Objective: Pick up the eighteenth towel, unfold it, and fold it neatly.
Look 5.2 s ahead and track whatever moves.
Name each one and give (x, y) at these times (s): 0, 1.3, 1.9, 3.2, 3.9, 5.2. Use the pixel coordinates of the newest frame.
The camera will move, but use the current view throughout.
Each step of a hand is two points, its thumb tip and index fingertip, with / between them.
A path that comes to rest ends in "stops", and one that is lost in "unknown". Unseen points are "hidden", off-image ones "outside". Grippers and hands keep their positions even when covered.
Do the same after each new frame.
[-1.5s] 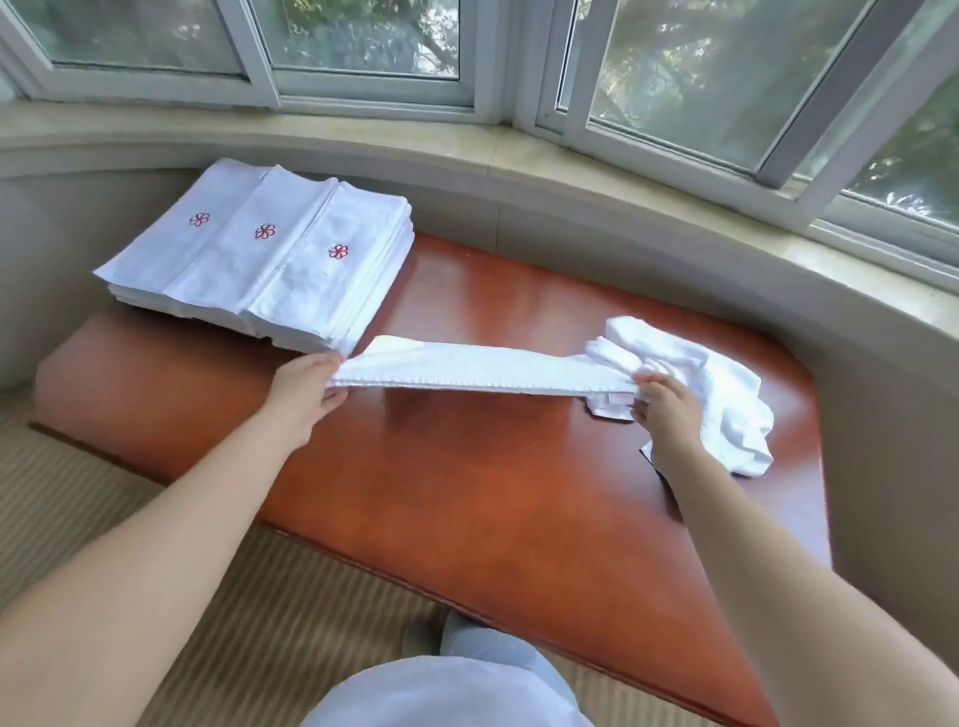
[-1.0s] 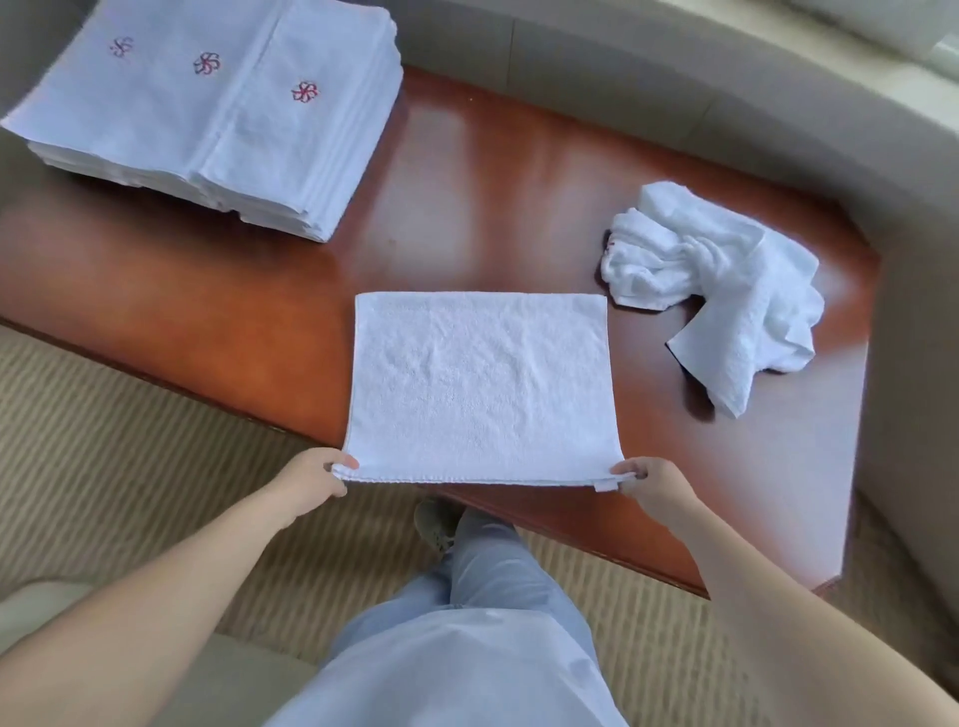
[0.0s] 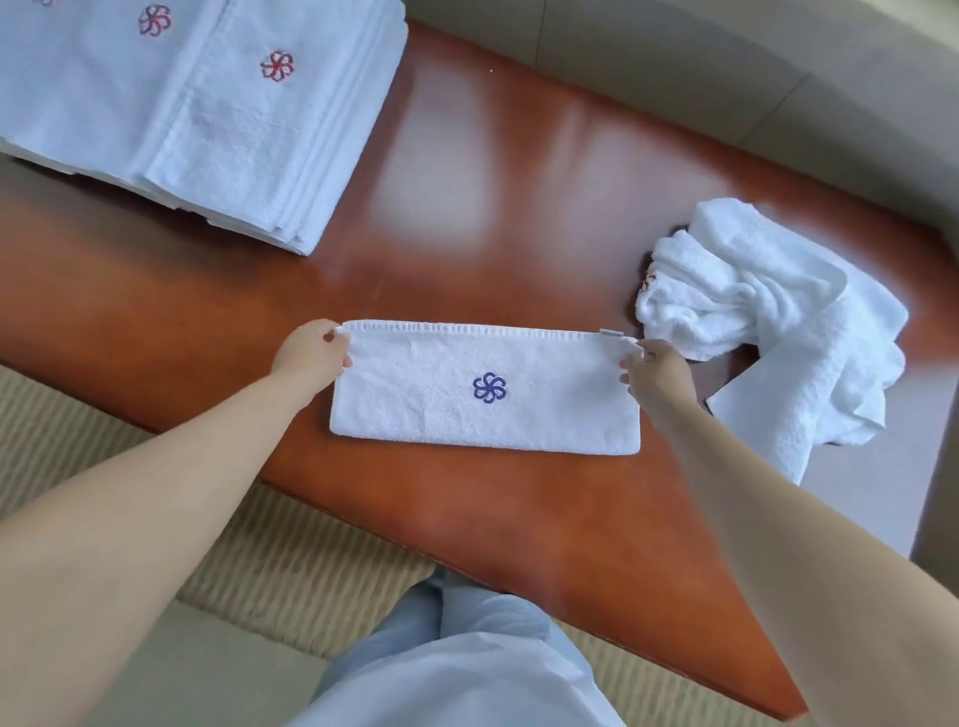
white towel with blue flower: (487, 387) (513, 388) (617, 402) outside outside outside
left hand: (339, 331)/(343, 334) (459, 377)/(453, 341) (622, 345)/(634, 352) outside outside outside
right hand: (634, 357)/(630, 347) (626, 430)/(664, 403) (629, 440)/(640, 441) outside outside outside

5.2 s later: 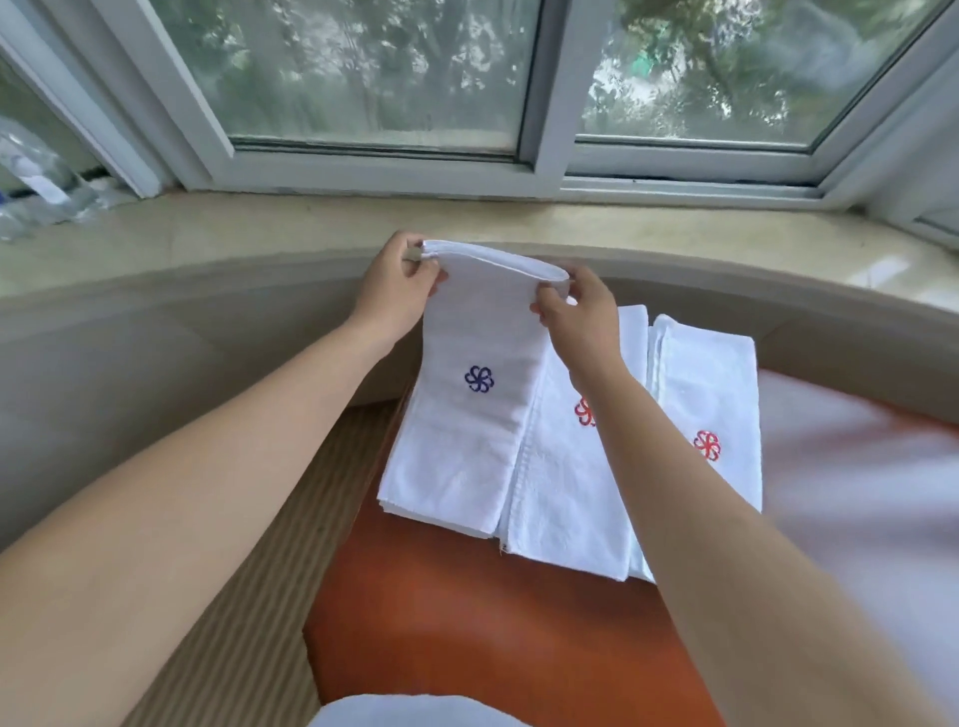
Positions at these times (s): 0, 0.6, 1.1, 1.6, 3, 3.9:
white towel with blue flower: (477, 381) (477, 396) (475, 401) (479, 403) (481, 391) (473, 368)
left hand: (432, 260)/(429, 247) (422, 453)/(405, 445) (413, 475)/(396, 472) (448, 354)/(431, 336) (434, 510)/(442, 467) outside
right hand: (545, 292)/(545, 271) (499, 461)/(505, 465) (501, 487)/(503, 484) (512, 367)/(518, 369) (470, 529)/(466, 484) outside

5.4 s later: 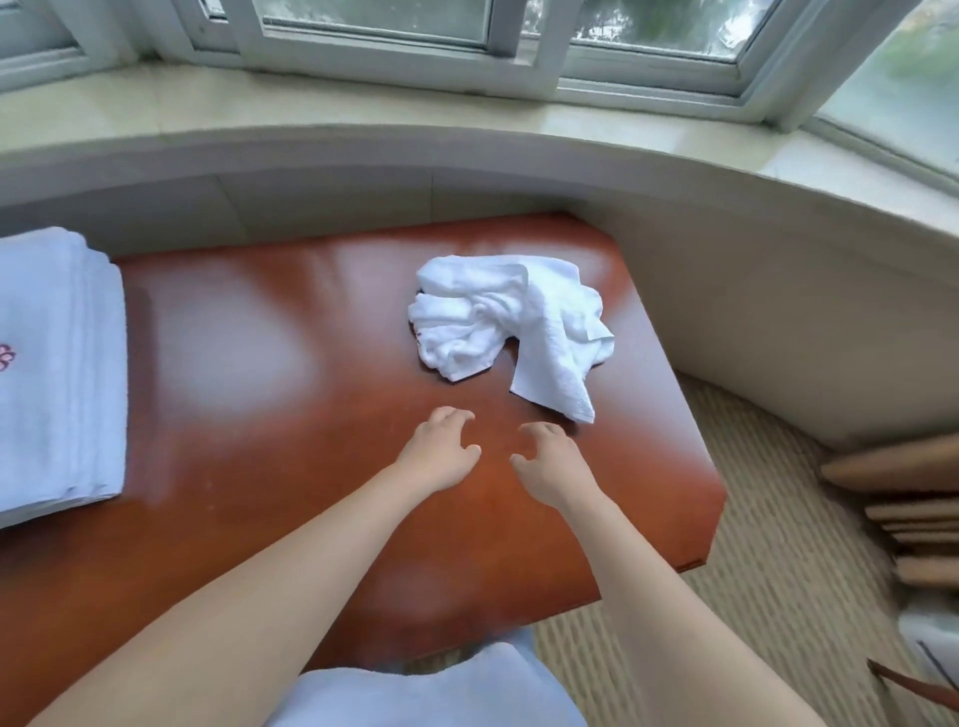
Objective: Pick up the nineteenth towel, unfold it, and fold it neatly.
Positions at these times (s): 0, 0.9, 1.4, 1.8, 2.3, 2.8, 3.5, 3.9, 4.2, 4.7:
white towel with purple flower: (542, 322) (542, 328) (500, 403) (447, 503) (458, 483) (472, 426) (467, 409) (450, 461) (422, 527) (367, 563)
left hand: (475, 445)/(472, 414) (497, 372)/(473, 379) (452, 473)/(443, 483) (365, 618)/(357, 616) (401, 531)/(370, 517) (427, 403)/(429, 404) (356, 396)/(341, 393) (281, 516)/(284, 499) (224, 560)/(228, 553) outside/(172, 698)
right hand: (515, 454)/(522, 426) (529, 400)/(540, 410) (494, 533)/(486, 533) (451, 631)/(444, 637) (511, 480)/(525, 466) (509, 375)/(507, 382) (560, 364)/(562, 350) (570, 446)/(571, 439) (549, 444)/(544, 445) (505, 521)/(512, 504)

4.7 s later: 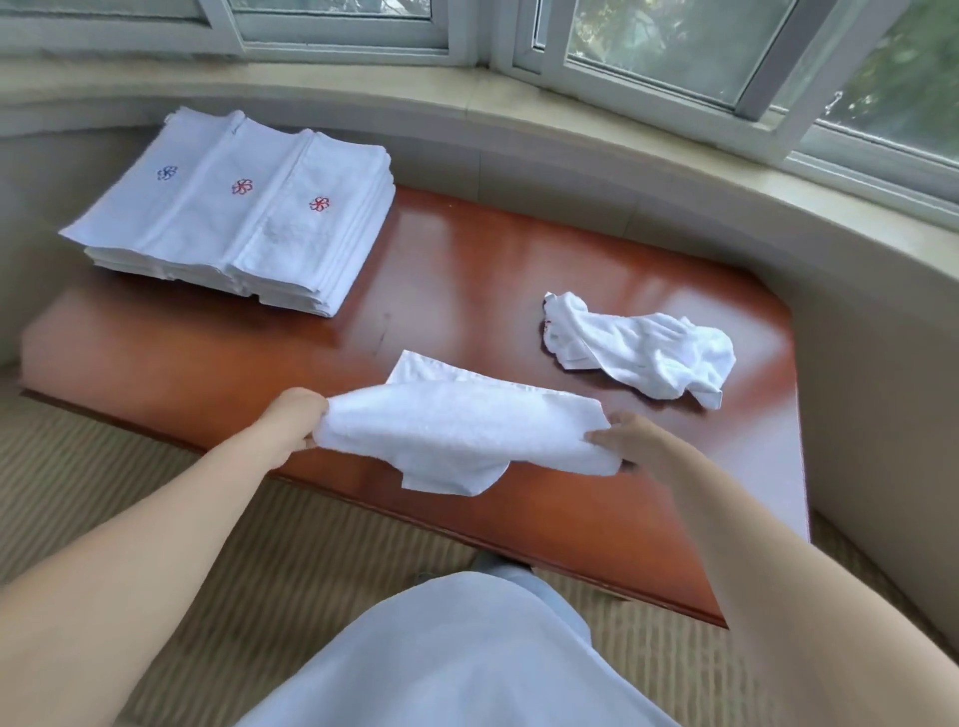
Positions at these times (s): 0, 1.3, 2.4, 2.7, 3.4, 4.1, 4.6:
white towel with purple flower: (468, 423) (459, 426) (452, 398) (447, 404) (448, 412) (436, 369) (430, 259)
left hand: (315, 418)/(329, 414) (353, 508)/(359, 513) (350, 349)/(352, 353) (336, 353)/(340, 359) (350, 366)/(350, 360) (318, 309)/(318, 305) (304, 307)/(308, 307)
right hand: (587, 439)/(598, 434) (566, 475)/(578, 465) (531, 336)/(538, 342) (519, 330)/(518, 334) (515, 329)/(511, 333) (530, 280)/(522, 273) (559, 283)/(547, 278)

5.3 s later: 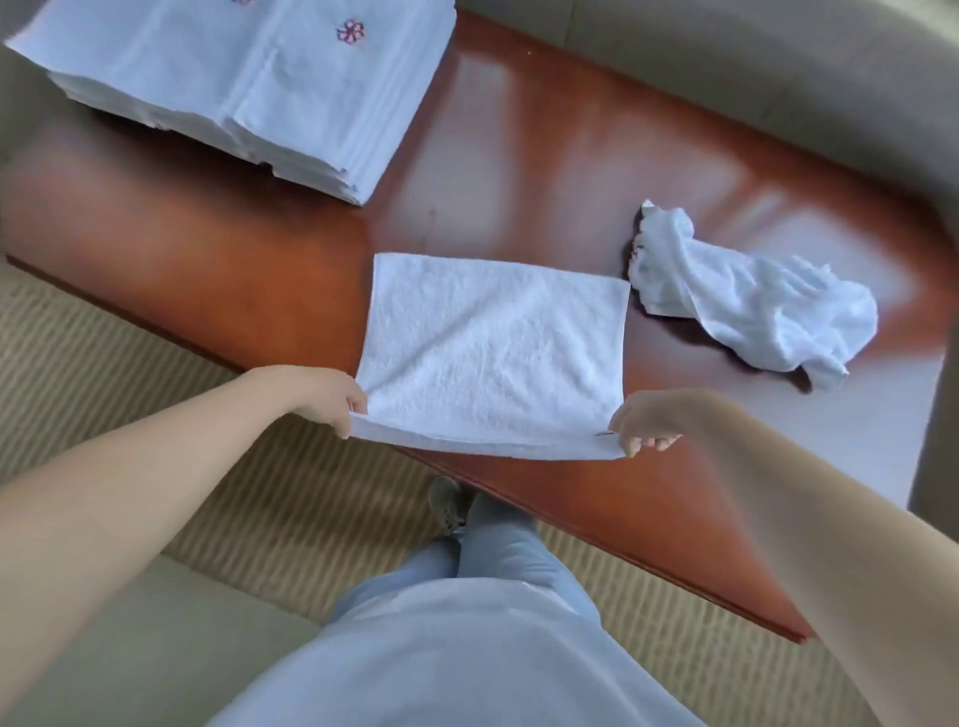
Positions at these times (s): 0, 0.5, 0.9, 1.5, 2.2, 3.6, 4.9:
white towel with purple flower: (491, 357) (498, 321) (494, 323) (496, 323) (497, 317) (503, 274) (135, 105)
left hand: (347, 432)/(360, 419) (380, 260)/(379, 269) (376, 261)/(378, 270) (491, 326)/(494, 297) (469, 319)/(462, 279) (529, 189)/(558, 192) outside
right hand: (640, 452)/(617, 444) (648, 306)/(631, 307) (629, 286)/(617, 287) (514, 319)/(518, 293) (582, 337)/(584, 307) (616, 256)/(619, 249) outside

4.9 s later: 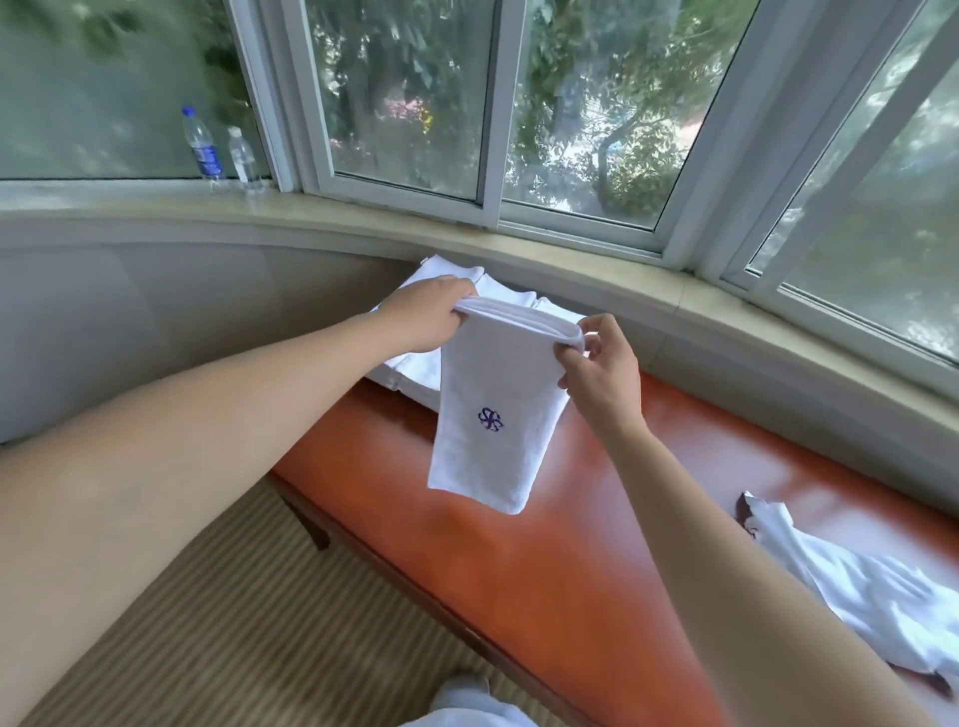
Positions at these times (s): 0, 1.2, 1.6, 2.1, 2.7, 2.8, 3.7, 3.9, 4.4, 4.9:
white towel with purple flower: (494, 408) (532, 341) (534, 360) (535, 382) (535, 359) stops
left hand: (458, 307)/(469, 311) (528, 247)/(536, 245) (533, 274)/(538, 271) (525, 325)/(534, 318) (474, 398)/(486, 383) (467, 412)/(481, 394) (499, 497)/(514, 464) (505, 542)/(522, 508) (608, 612)/(627, 577) (763, 637)/(765, 602)
right hand: (563, 348)/(573, 339) (591, 265)/(595, 261) (588, 284)/(590, 282) (567, 345)/(588, 337) (527, 422)/(547, 399) (525, 440)/(545, 414) (534, 511)/(556, 480) (548, 569)/(573, 536) (651, 654)/(678, 619) (821, 690)/(824, 655)

